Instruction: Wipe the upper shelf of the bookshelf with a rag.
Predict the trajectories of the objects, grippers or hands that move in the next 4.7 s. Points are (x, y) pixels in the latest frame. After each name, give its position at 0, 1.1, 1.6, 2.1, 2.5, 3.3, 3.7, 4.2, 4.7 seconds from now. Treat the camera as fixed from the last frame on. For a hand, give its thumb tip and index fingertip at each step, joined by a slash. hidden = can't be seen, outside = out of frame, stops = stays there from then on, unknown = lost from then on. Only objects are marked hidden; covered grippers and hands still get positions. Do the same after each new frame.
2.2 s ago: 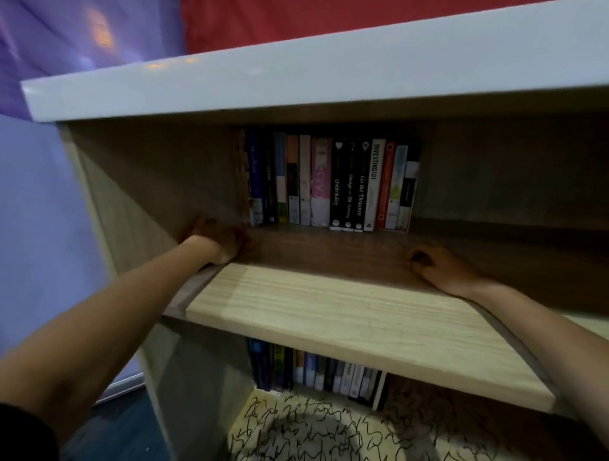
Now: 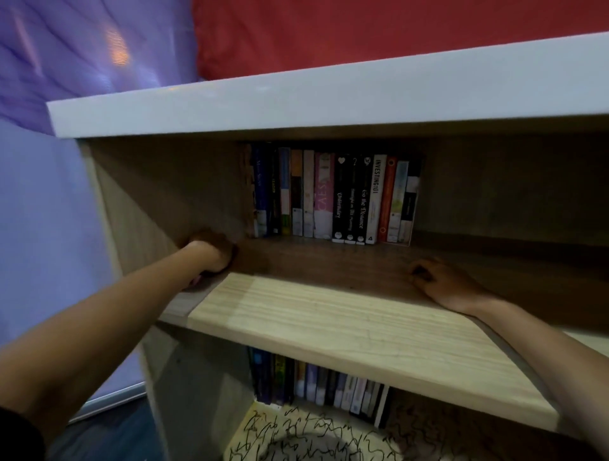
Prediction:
pink rag: (211, 260) (246, 316) (373, 341) (393, 311) (301, 264) (247, 250) (238, 286) (250, 247) (229, 282)
left hand: (232, 256)/(223, 257) (263, 273)/(260, 273) (441, 313)/(420, 293) (202, 283)/(203, 271) (185, 284)/(212, 266) (186, 279)/(204, 288) (181, 276)/(191, 268) (180, 282)/(196, 290) (177, 281)/(190, 294)
right hand: (407, 275)/(401, 270) (413, 278)/(404, 271) (420, 262)/(410, 261) (388, 289)/(383, 283) (288, 253)/(293, 248) (229, 237)/(239, 239) (231, 275)/(211, 274) (238, 235)/(244, 235) (214, 273)/(198, 266)

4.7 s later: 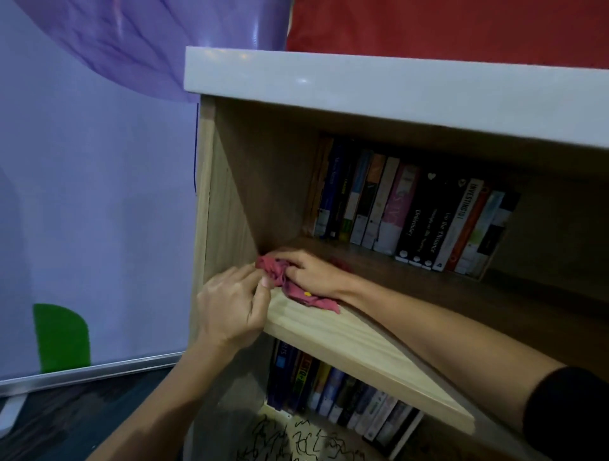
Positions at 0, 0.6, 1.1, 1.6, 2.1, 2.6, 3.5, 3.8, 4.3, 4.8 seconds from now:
pink rag: (295, 282) (300, 260) (319, 279) (291, 285) (391, 339) (487, 410) (557, 345) (377, 328) (319, 269) (337, 274)
left hand: (262, 275)/(263, 290) (262, 283)/(264, 291) (336, 266)/(308, 260) (309, 270)/(282, 263) (423, 336)/(379, 318) (292, 281)/(292, 277) (274, 286)/(279, 291) (270, 285)/(276, 286) (264, 286)/(276, 286) (264, 286)/(277, 286)
right hand: (283, 269)/(264, 258) (289, 247)/(280, 245) (372, 293)/(369, 281) (365, 290)/(365, 277) (419, 276)/(402, 272) (395, 380)/(364, 329) (498, 304)/(494, 314) (341, 311)/(333, 286) (299, 258)/(294, 256) (315, 265)/(309, 260)

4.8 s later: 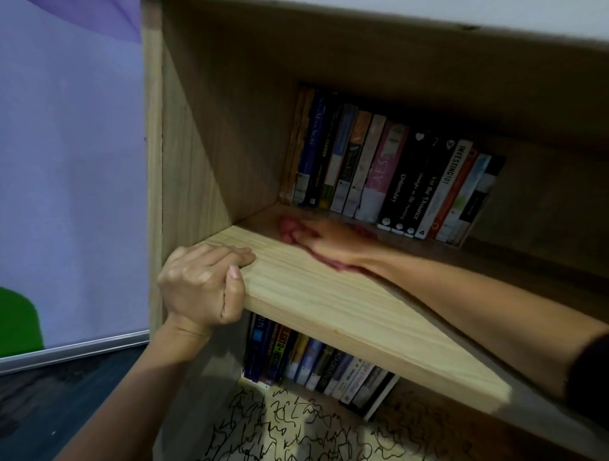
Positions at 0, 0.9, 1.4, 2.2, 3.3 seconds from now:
pink rag: (319, 241) (335, 236) (546, 301) (482, 310) (541, 347)
left hand: (236, 254)/(252, 254) (237, 256)/(250, 255) (305, 282)/(289, 261) (345, 290)/(340, 280) (346, 294)/(335, 292)
right hand: (294, 232)/(287, 228) (308, 212)/(302, 218) (499, 268)/(485, 276) (446, 290)/(425, 273) (478, 306)/(458, 308)

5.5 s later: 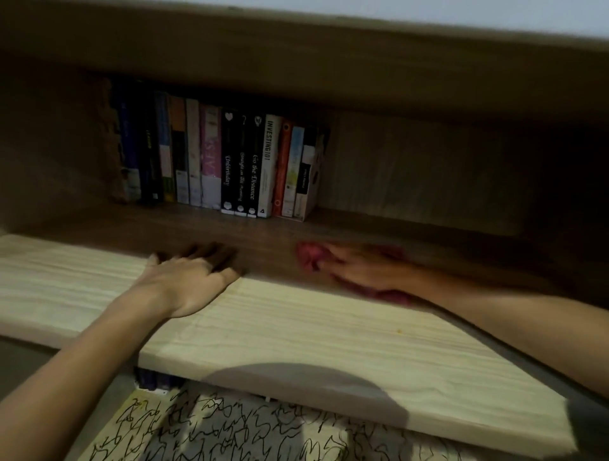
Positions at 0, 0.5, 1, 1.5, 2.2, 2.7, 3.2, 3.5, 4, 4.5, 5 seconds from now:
pink rag: hidden (409, 362) (402, 339) (555, 376) (379, 293) (263, 295) (273, 265) (288, 239) (278, 241) (257, 272) (217, 331)
left hand: (242, 263)/(238, 241) (241, 264)/(229, 247) (238, 263)/(222, 259) (238, 264)/(223, 265) (227, 265)/(220, 270) (332, 291)/(291, 287) (313, 270)/(307, 249) (327, 238)/(307, 223) (330, 244)/(305, 227) (310, 271)/(293, 254) (272, 359)/(272, 278)

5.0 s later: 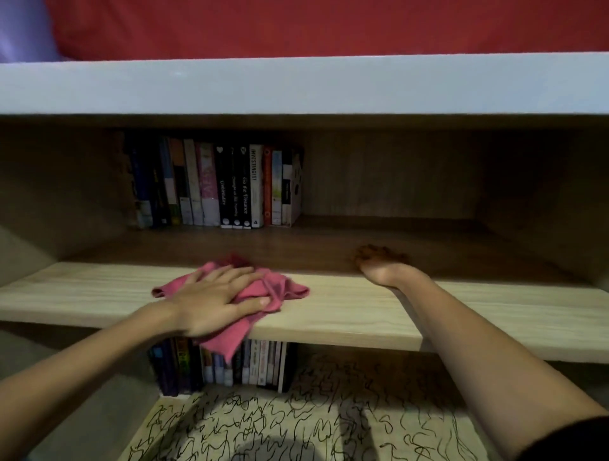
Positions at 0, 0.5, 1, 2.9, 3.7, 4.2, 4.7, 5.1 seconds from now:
pink rag: (233, 302) (242, 299) (173, 286) (166, 241) (99, 281) (119, 292) (319, 317) (332, 313)
left hand: (271, 304)/(268, 267) (294, 293)/(273, 269) (236, 280)/(215, 261) (183, 235)/(189, 230) (155, 267)/(142, 254) (170, 276)/(165, 264) (354, 301)/(355, 280) (250, 272)/(239, 267)
right hand: (351, 253)/(356, 245) (350, 254)/(357, 245) (309, 262)/(316, 267) (272, 255)/(280, 245) (292, 252)/(303, 250) (358, 270)/(370, 262) (367, 275)/(372, 268) (304, 303)/(298, 281)

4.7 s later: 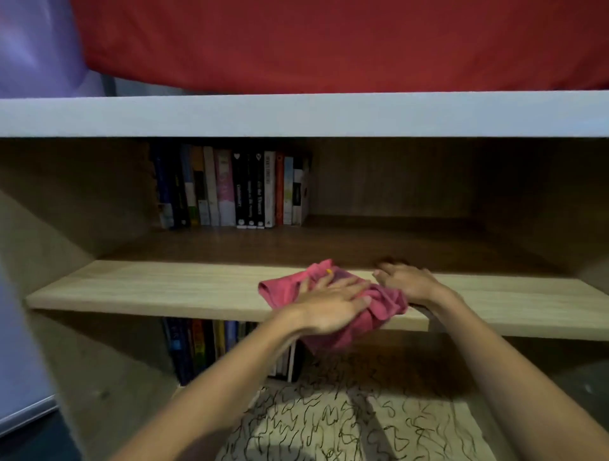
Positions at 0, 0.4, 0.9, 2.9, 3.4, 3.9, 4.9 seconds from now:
pink rag: (335, 304) (346, 301) (363, 276) hidden (363, 290) (348, 300) (257, 243)
left hand: (366, 289)/(365, 272) (270, 266)/(259, 263) (269, 261)/(265, 253) (262, 257)/(267, 245) (262, 260)/(263, 253) (261, 261)/(263, 267) (259, 234)/(247, 221)
right hand: (375, 269)/(379, 263) (322, 292)/(314, 274) (324, 265)/(329, 256) unknown

